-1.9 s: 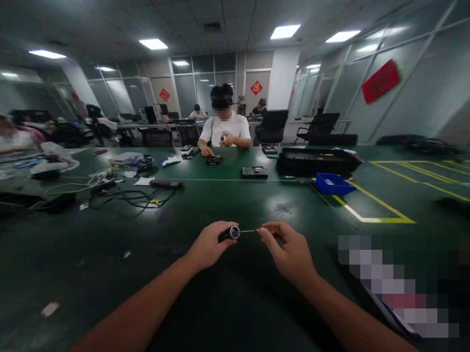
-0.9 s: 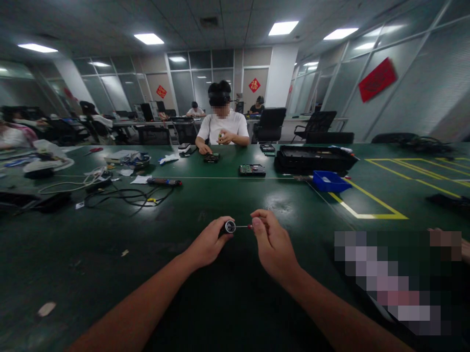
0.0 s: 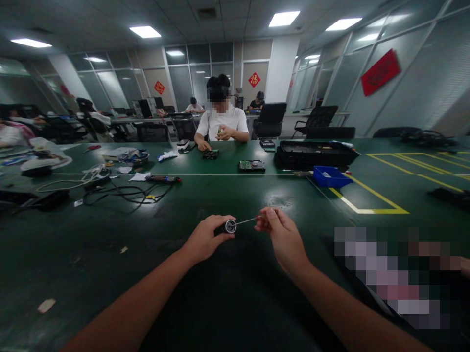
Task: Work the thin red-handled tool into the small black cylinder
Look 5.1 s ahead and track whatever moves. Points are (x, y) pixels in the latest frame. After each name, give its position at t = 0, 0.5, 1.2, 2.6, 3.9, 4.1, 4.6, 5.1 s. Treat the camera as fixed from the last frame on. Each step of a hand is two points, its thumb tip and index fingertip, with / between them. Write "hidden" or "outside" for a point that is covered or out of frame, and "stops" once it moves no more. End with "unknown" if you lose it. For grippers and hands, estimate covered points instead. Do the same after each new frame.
thin red-handled screwdriver: (257, 218) (255, 220) (252, 224) stops
right hand: (268, 206)/(261, 212) (266, 213)/(259, 215) (259, 219)/(253, 218) (255, 224)/(250, 224) (257, 221)/(252, 220) stops

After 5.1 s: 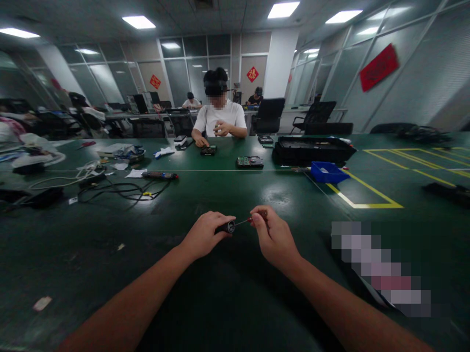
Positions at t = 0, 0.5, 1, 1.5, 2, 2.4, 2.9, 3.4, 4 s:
small black cylinder with silver rim: (228, 228) (227, 224) (224, 218) (226, 219) (229, 226) (230, 229) (225, 217) stops
thin red-handled screwdriver: (250, 219) (255, 218) (250, 221) (250, 226) (250, 230) (250, 227) (250, 215) stops
small dark round insert: hidden (238, 236) (238, 236) (240, 242) (235, 225) hidden hidden hidden hidden
left hand: (229, 233)/(236, 218) (228, 230)/(234, 216) (227, 225)/(231, 210) (228, 226)/(232, 211) (233, 232)/(239, 219) (237, 237)/(243, 224) (228, 224)/(231, 210) stops
right hand: (254, 214)/(250, 215) (258, 211)/(255, 214) (252, 220)/(246, 223) (240, 246)/(236, 246) (241, 228)/(234, 226) (240, 227)/(236, 221) (250, 219)/(240, 213) (259, 215)/(254, 208) (255, 216)/(249, 211)

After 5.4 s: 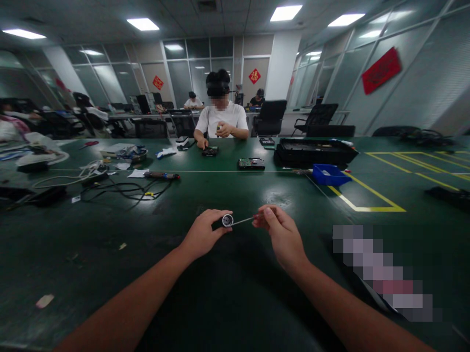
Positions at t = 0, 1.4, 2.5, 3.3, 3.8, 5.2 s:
thin red-handled screwdriver: (254, 217) (249, 224) (250, 218) (253, 218) (247, 226) (253, 218)
right hand: (265, 208)/(259, 212) (255, 221)/(249, 216) (257, 216)/(252, 213) (262, 212)/(256, 213) (248, 223)/(264, 239) (261, 211)/(257, 212)

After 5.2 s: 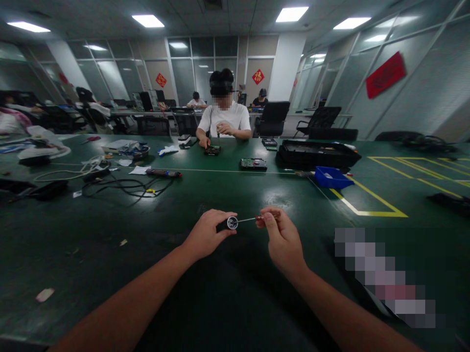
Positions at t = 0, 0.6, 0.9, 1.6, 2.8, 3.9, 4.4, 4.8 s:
thin red-handled screwdriver: (257, 218) (252, 223) (254, 218) (255, 218) (252, 222) (256, 218) (254, 220) (250, 225)
right hand: (265, 212)/(260, 212) (257, 223)/(252, 217) (262, 214)/(258, 212) (262, 213)/(258, 213) (260, 219)/(252, 216) (267, 211)/(260, 214) (262, 215)/(257, 214) (252, 222)/(255, 228)

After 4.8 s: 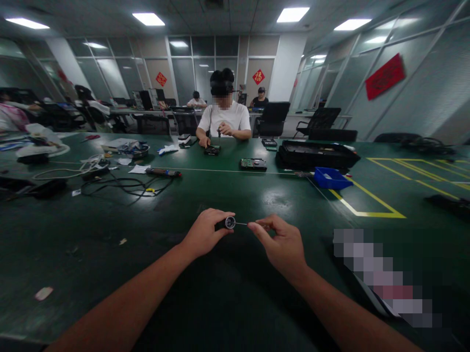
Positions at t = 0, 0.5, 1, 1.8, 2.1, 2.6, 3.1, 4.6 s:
thin red-handled screwdriver: (250, 225) (250, 223) (257, 218) (255, 219) (253, 219) (251, 224) (249, 226) (253, 219)
right hand: (251, 222)/(255, 227) (255, 225)/(250, 223) (267, 208)/(260, 212) (263, 216)/(258, 214) (262, 215)/(257, 215) (253, 220)/(260, 231) (251, 223)/(258, 232) (261, 215)/(257, 213)

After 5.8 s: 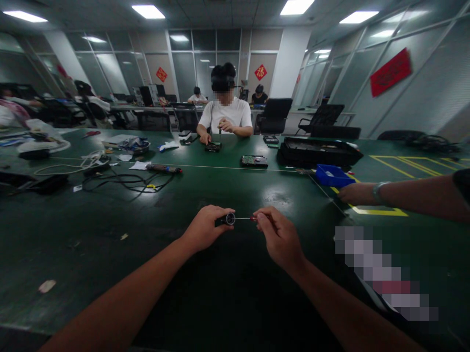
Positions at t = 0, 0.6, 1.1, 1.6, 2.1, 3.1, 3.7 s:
right hand: (258, 215)/(253, 216) (271, 204)/(265, 207) (264, 210)/(258, 211) (262, 211)/(257, 212) (261, 211)/(256, 211) (266, 211)/(260, 211) (260, 213)/(255, 213)

